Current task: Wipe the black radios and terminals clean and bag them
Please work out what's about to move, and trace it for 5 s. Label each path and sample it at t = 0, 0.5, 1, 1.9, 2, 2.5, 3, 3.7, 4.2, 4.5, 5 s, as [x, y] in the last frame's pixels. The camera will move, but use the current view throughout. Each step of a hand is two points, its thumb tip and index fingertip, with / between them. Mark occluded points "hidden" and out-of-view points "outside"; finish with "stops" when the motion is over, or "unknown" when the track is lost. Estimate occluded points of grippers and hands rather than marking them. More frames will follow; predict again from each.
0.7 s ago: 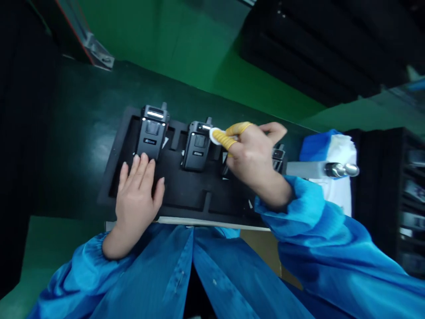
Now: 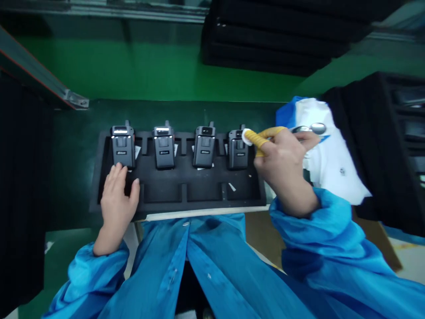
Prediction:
black handheld radio: [123, 147] [123, 146] [120, 146] [115, 141] stops
black handheld radio: [164, 147] [164, 147] [164, 147] [164, 147] [164, 147] [164, 147] [164, 142] [164, 135] stops
black handheld radio: [204, 147] [204, 147] [204, 147] [204, 147] [204, 147] [204, 147] [208, 136] stops
black handheld radio: [238, 150] [238, 150] [238, 150] [243, 141] [242, 142] [246, 142] stops
small white wipe: [246, 136] [266, 155] stops
small white wipe: hidden hidden [291, 177] [291, 177] [291, 177] [291, 177] [291, 177] [291, 177] [291, 177] [292, 174] [251, 128]
left hand: [137, 180]/[127, 164] [144, 162]/[111, 141] [130, 160]/[102, 149] [102, 148]/[120, 151] [106, 151]/[116, 150] [163, 164]/[135, 142] unknown
right hand: [256, 146]/[246, 143] [278, 164]/[270, 159] [226, 171]/[256, 149] [253, 159]/[247, 151] [250, 162]/[250, 151] [208, 166]/[223, 143] [207, 152]/[215, 139] [207, 159]/[211, 146] [304, 166]/[298, 154] [303, 182]/[290, 176] [262, 131]/[248, 131]

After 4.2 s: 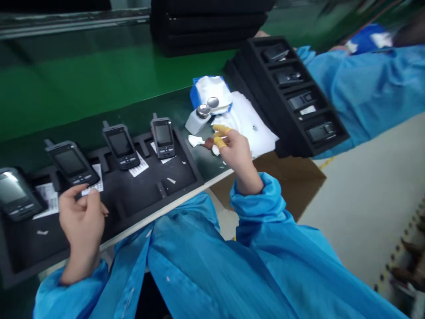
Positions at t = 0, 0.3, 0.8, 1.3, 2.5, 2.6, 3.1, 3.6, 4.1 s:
small white wipe: [216, 150] [216, 149] [159, 125] [158, 137] [160, 153] [145, 138] [134, 160] [122, 164] [127, 160]
left hand: [100, 189]/[90, 185] [156, 185]/[153, 178] [175, 178]/[175, 167] [175, 178]/[173, 163] [154, 187]/[154, 178] [145, 188]/[144, 178] [144, 188]/[140, 173] stops
right hand: [212, 142]/[208, 133] [225, 153]/[218, 151] [168, 125]/[162, 128] [164, 137]/[159, 142] [172, 152]/[159, 156] [158, 142]/[145, 143] [141, 156]/[135, 161] [124, 162]/[125, 165] [134, 160]/[130, 164]

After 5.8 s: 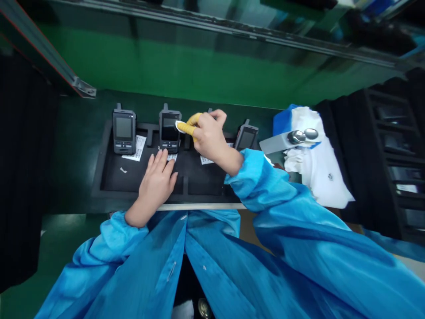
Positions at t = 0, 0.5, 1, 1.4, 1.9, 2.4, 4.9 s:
small white wipe: [179, 126] [165, 125] [164, 149] [133, 120] [120, 116] [126, 117] [330, 191]
left hand: [174, 172]/[174, 160] [174, 172]/[173, 162] [171, 172]/[173, 169] [132, 167]/[134, 158] [135, 168]/[135, 157] [134, 167]/[134, 157] [282, 171]/[260, 145]
right hand: [192, 127]/[180, 129] [173, 130]/[167, 133] [172, 154]/[167, 157] [141, 122]/[137, 127] [123, 124]/[128, 132] [128, 118]/[130, 127] [396, 145]/[376, 146]

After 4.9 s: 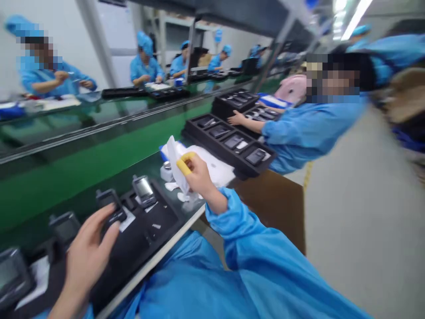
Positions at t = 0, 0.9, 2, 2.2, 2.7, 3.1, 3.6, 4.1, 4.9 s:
black handheld radio: [143, 191] [146, 193] [101, 201] [103, 197] [101, 205] [108, 192] [104, 205] [102, 202] [99, 202]
translucent white bag: [177, 164] [113, 254] [99, 248] [103, 243] [108, 245] [108, 243] [107, 243] [96, 243] [97, 230]
left hand: [124, 220]/[121, 206] [109, 227]/[108, 233] [106, 236]/[106, 235] [109, 235]/[106, 237] [113, 234]/[114, 238] [114, 233]/[112, 237] [111, 227]/[113, 225] [103, 229]/[99, 213] [94, 229]/[104, 216]
right hand: [177, 163]/[178, 165] [133, 181]/[136, 185] [101, 166]/[97, 172] [102, 164]/[104, 169] [93, 178]/[93, 185] [111, 157]/[110, 160] [98, 175]/[101, 178] [93, 174]/[94, 180] [85, 172]/[88, 182]

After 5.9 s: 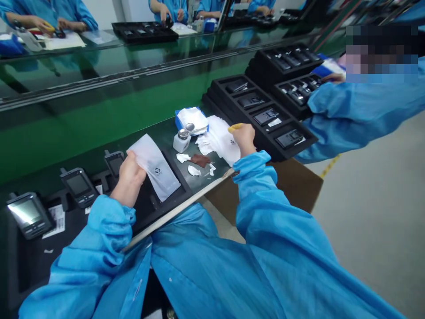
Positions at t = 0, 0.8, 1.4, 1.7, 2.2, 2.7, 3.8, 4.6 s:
black handheld radio: [116, 164] [116, 164] [125, 169] [114, 158] [67, 156] [67, 148] [98, 157] [103, 165]
translucent white bag: [227, 142] [147, 182] [65, 217] [65, 217] [75, 213] [85, 210] [92, 212] [84, 212]
left hand: [130, 145]/[138, 144] [147, 153]/[150, 145] [67, 197]/[81, 194] [77, 198]/[80, 197] [90, 197]/[93, 198] [97, 194]/[100, 198] [99, 194]/[102, 200] [100, 195]/[100, 197]
right hand: [230, 127]/[230, 129] [152, 159]/[155, 162] [101, 156]/[108, 155] [104, 141]/[105, 140] [38, 110]/[49, 109] [49, 98]/[40, 92] [88, 113]/[82, 112] [94, 129]/[83, 128]

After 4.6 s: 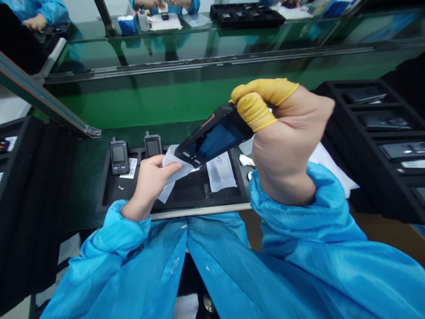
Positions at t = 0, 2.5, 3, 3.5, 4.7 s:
black handheld radio: [153, 146] [153, 146] [153, 146] hidden [155, 133]
translucent white bag: [173, 171] [188, 163] [186, 174] stops
translucent white bag: hidden [312, 159] [314, 115] [145, 165] [141, 179]
left hand: [185, 163]/[177, 164] [190, 143]/[183, 140] [212, 138]/[198, 122] [139, 151]/[141, 153] [127, 177]/[115, 173]
right hand: [240, 97]/[234, 93] [317, 160]/[326, 156] [313, 116]/[314, 115] [160, 131]/[159, 125] [161, 107]/[161, 106]

